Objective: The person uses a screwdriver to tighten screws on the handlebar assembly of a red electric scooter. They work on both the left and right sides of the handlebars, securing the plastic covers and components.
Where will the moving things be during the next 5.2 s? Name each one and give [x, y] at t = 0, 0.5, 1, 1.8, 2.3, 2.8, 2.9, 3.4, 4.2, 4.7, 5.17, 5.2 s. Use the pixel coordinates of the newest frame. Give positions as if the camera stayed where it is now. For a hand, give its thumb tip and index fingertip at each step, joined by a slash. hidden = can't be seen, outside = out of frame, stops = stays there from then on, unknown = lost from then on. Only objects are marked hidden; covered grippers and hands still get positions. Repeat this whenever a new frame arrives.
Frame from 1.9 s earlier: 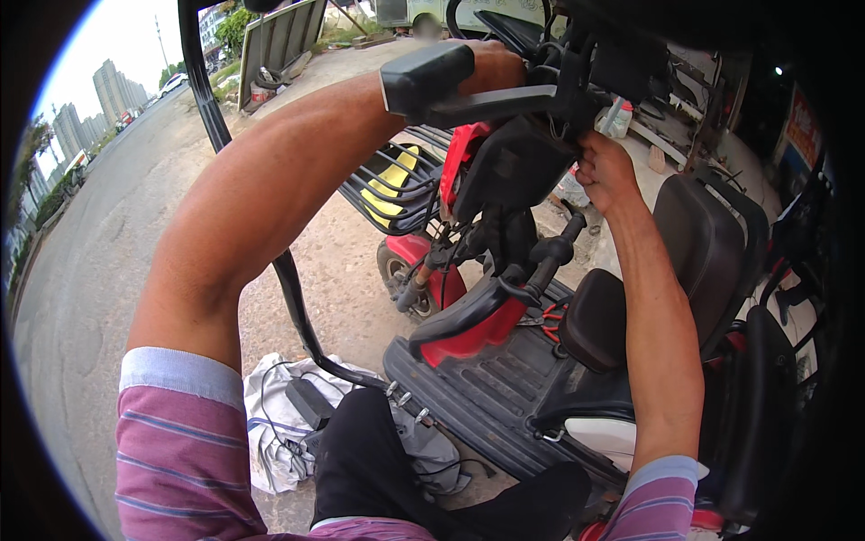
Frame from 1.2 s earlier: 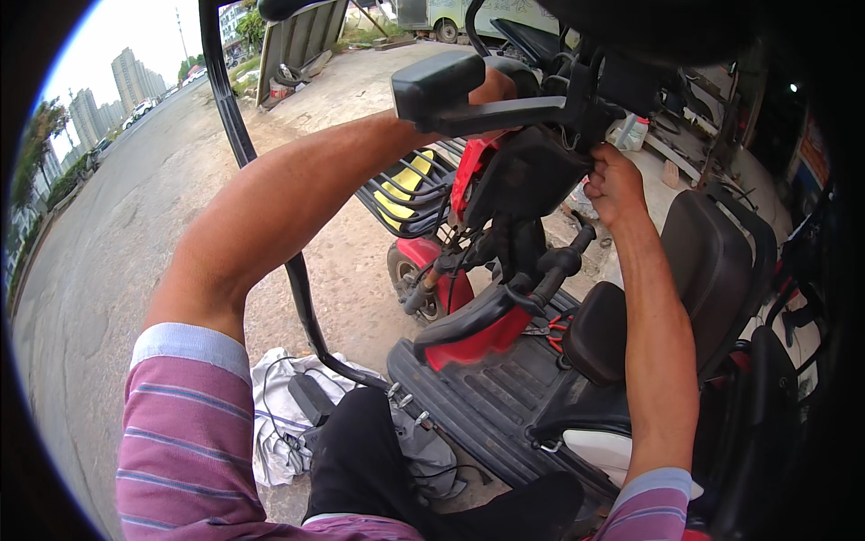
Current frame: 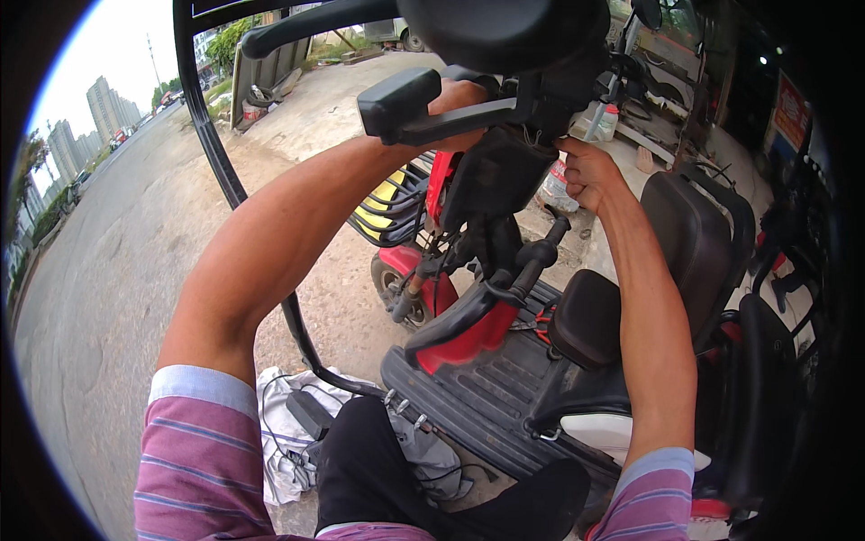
green-handled screwdriver: hidden hidden hidden hidden [456, 117] [458, 138] [460, 138] [458, 139] [460, 153] [392, 196] [496, 406] [496, 406]
left hand: [478, 127]/[485, 112] [482, 125]/[484, 115] [467, 123]/[471, 105] [415, 129]/[411, 116] [463, 136]/[455, 124] [464, 153]/[457, 133] [465, 154]/[458, 133] [463, 156]/[456, 137] [468, 165]/[448, 139] [415, 206]/[422, 200] [500, 415]/[506, 418] [500, 415]/[506, 417]
right hand: [556, 142]/[571, 151] [554, 140]/[560, 145] [545, 140]/[545, 143] [551, 153]/[551, 157] [518, 169]/[517, 133] [522, 149]/[521, 104] [520, 148]/[521, 107] [525, 152]/[519, 111] [506, 152]/[513, 116] [521, 231]/[511, 246] [505, 416]/[481, 413] [506, 418]/[484, 416]

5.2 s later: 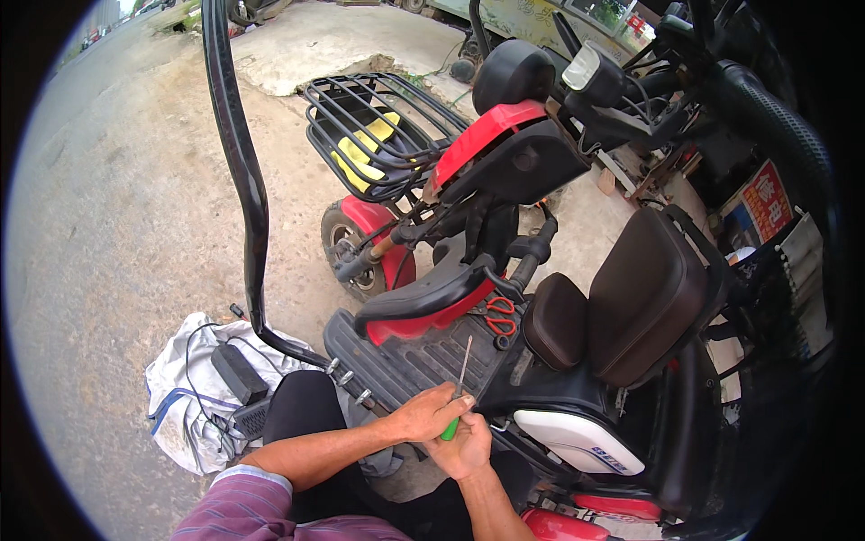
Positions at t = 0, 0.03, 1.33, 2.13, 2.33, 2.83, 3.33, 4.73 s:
green-handled screwdriver: [458, 392] [458, 392] [480, 395] [476, 400] [476, 401] [477, 403] [463, 398] [559, 216]
small dark screw: hidden hidden [413, 319] [413, 346] [412, 346] [414, 348] [415, 353] [532, 150]
left hand: [464, 403]/[464, 405] [464, 403]/[464, 404] [403, 313]/[420, 306] [407, 335]/[416, 340] [405, 335]/[414, 341] [409, 337]/[415, 344] [419, 350]/[421, 352] [481, 163]/[465, 129]
right hand: [468, 403]/[442, 398] [469, 406]/[445, 401] [486, 419]/[488, 398] [489, 423]/[489, 404] [489, 422]/[488, 403] [489, 425]/[493, 403] [468, 415]/[471, 398] [570, 239]/[563, 230]

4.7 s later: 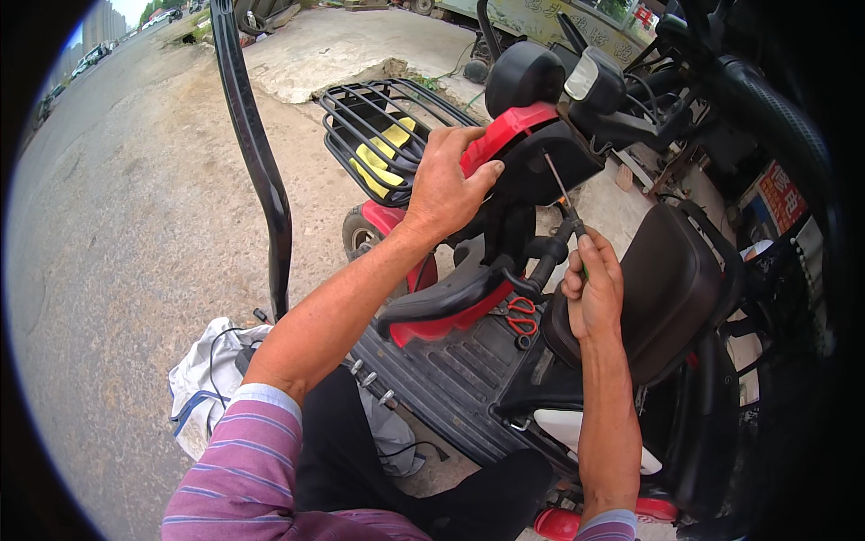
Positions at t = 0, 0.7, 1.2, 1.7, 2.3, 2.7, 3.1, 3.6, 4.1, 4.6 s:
green-handled screwdriver: [573, 216] [586, 211] [602, 206] [614, 206] [620, 202] [618, 201] [617, 200] [611, 202] [641, 216] [585, 153]
left hand: [494, 167]/[478, 133] [512, 150]/[492, 119] [517, 149]/[497, 123] [519, 154]/[496, 120] [521, 152]/[496, 125] [548, 147]/[496, 119] [534, 155]/[497, 122] [518, 155]/[494, 125] stops
right hand: [584, 238]/[578, 230] [596, 234]/[593, 224] [610, 224]/[609, 214] [622, 222]/[621, 213] [628, 217]/[628, 210] [626, 215]/[625, 208] [625, 216]/[623, 209] [620, 222]/[622, 209] [619, 224]/[625, 227] [561, 156]/[567, 136]

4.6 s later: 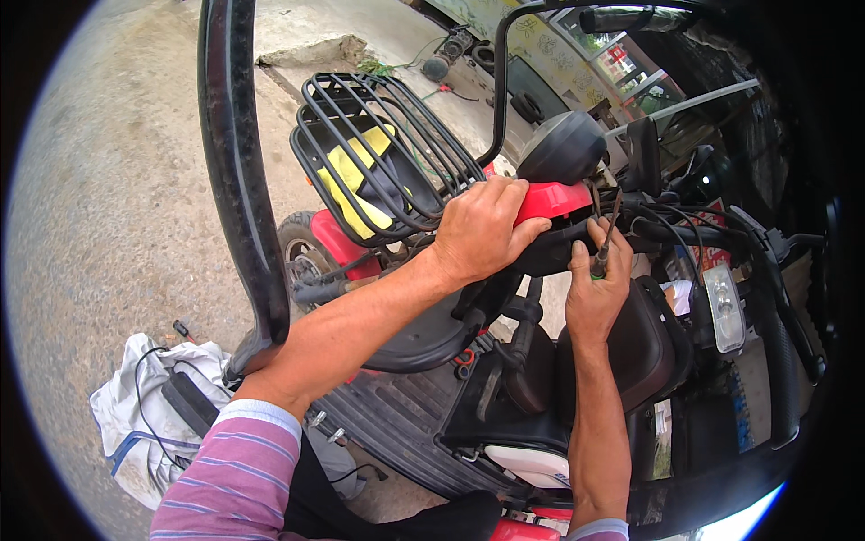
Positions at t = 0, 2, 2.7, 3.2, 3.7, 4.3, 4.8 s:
green-handled screwdriver: [604, 249] [586, 307] [581, 294] [582, 291] [576, 286] [565, 271] [563, 267]
left hand: [542, 225]/[524, 186] [539, 243]/[528, 187] [534, 242]/[521, 184] [522, 224]/[513, 172] [519, 209]/[504, 164] [518, 211]/[502, 165] [527, 217]/[507, 166]
right hand: [581, 244]/[591, 224] [583, 327]/[573, 310] [579, 326]/[584, 300] [583, 320]/[590, 294] [573, 312]/[576, 285] [560, 300]/[565, 271] [559, 293]/[567, 268]

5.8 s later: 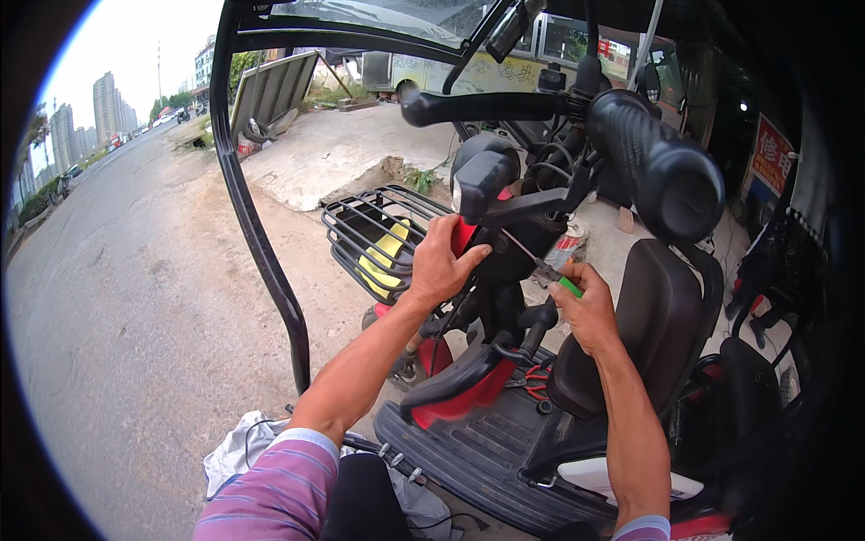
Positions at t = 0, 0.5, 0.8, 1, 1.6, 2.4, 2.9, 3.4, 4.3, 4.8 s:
green-handled screwdriver: [545, 268] [562, 268] [573, 265] [575, 270] [587, 269] [580, 267] [579, 268] [575, 264] [566, 273] [567, 266]
left hand: [484, 251]/[455, 219] [497, 252]/[466, 217] stops
right hand: [550, 286]/[556, 274] [576, 276]/[574, 272] [589, 265]/[579, 266] [589, 277]/[580, 266] [605, 282]/[592, 274] [602, 282]/[591, 269] [605, 267]/[594, 262] [600, 271]/[587, 268] [590, 275]/[574, 293] [582, 274]/[580, 287]

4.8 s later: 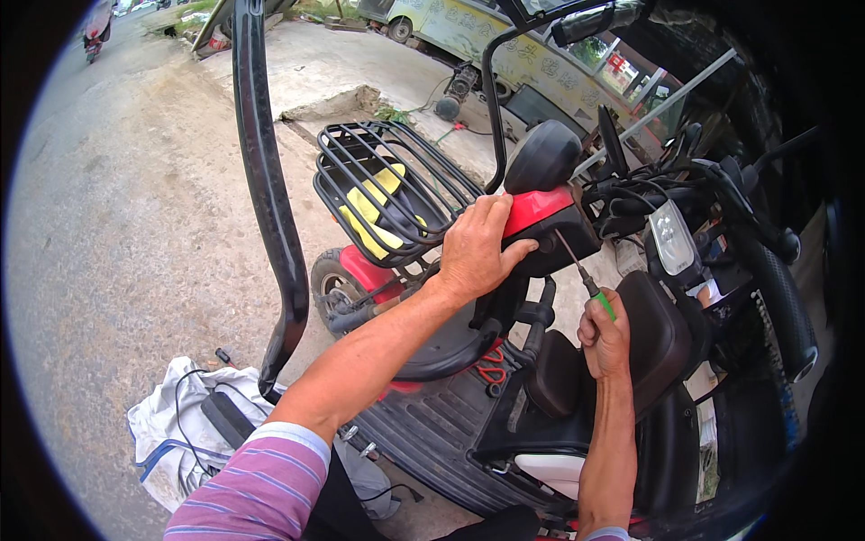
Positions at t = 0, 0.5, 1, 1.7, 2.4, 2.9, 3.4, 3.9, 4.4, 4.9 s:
green-handled screwdriver: [587, 277] [581, 279] [580, 279] [576, 281] [574, 316] [518, 354] [417, 305] [425, 300] [441, 287] [449, 273]
left hand: [529, 245]/[509, 198] [529, 243]/[509, 197] [529, 243]/[509, 197] [529, 242]/[509, 198] [443, 355]/[442, 340] [462, 307]/[459, 297] [419, 297]/[428, 310] [436, 297]/[430, 304] [451, 286]/[440, 292] [465, 272]/[449, 280]
right hand: [602, 292]/[591, 300] [585, 295]/[582, 298] [579, 289]/[581, 289] [589, 282]/[579, 288] [583, 319]/[568, 327] [531, 363]/[511, 362] [453, 306]/[469, 298] [466, 258]/[482, 273] stops

